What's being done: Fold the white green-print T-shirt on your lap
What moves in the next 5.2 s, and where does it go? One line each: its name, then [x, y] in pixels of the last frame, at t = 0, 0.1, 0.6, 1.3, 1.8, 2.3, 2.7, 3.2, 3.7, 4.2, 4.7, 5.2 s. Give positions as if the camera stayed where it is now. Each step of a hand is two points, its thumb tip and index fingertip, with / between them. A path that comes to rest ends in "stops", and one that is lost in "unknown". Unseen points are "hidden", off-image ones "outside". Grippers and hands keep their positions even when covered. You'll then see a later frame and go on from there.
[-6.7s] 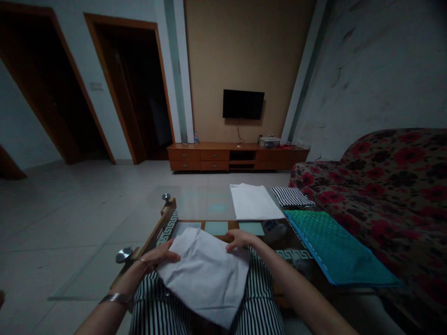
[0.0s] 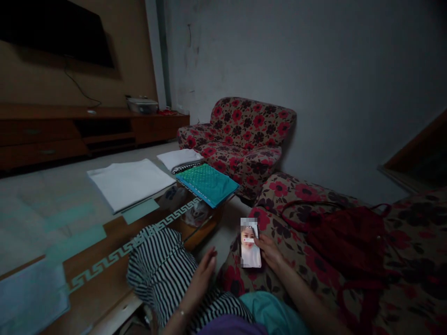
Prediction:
smartphone: [250, 244] [239, 246] [218, 254] stops
left hand: [211, 258]/[212, 249] [221, 257]/[227, 250] [212, 260]/[219, 256] stops
right hand: [254, 240]/[253, 238] [244, 243]/[242, 237] [228, 242]/[224, 242] [226, 243]/[222, 242] [227, 244]/[222, 244] [229, 240]/[220, 242] [229, 242]/[220, 244] [228, 244]/[220, 245] [229, 243]/[220, 246] [222, 267]/[219, 248] [223, 268]/[219, 248] [222, 258]/[221, 245]

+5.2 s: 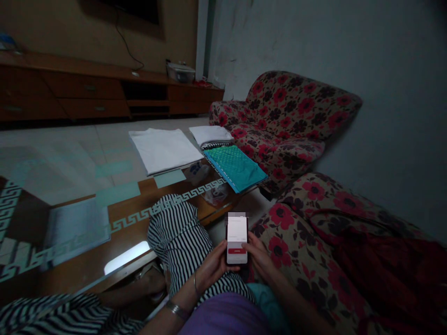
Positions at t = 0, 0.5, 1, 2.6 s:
smartphone: [237, 239] [239, 242] [238, 242] [301, 235]
right hand: [242, 244]/[242, 230] [246, 227]/[243, 222] [245, 237]/[242, 225] [308, 235]/[310, 238]

